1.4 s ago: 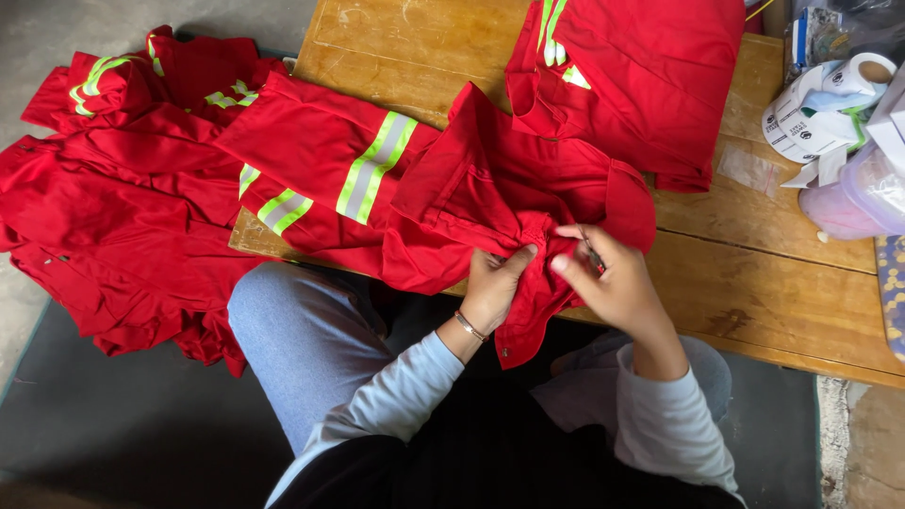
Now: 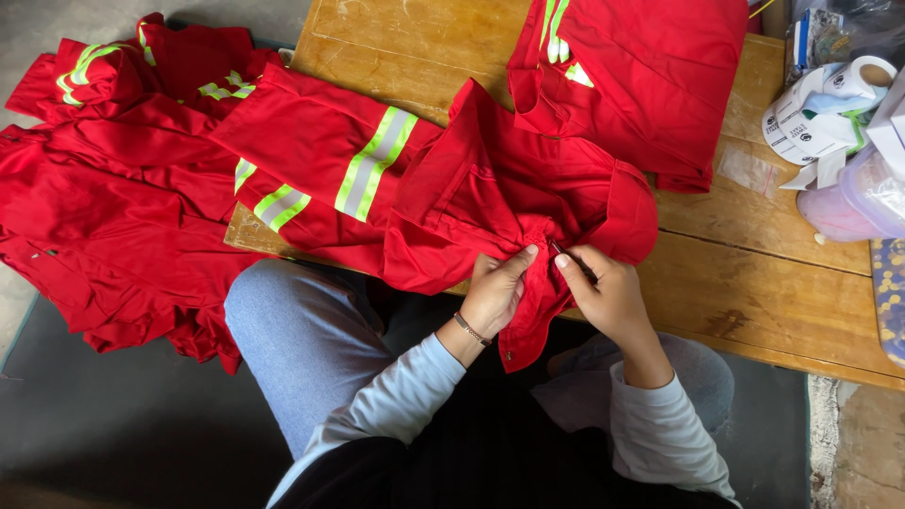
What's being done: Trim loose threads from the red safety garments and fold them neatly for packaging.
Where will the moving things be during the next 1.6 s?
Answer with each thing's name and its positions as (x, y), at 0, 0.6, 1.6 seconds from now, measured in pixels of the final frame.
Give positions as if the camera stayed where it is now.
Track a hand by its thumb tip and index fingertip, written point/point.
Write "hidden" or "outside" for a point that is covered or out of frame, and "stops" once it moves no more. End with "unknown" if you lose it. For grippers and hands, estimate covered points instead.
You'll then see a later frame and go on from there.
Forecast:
right hand: (562, 258)/(561, 262) (551, 259)/(550, 262) (554, 244)/(550, 240)

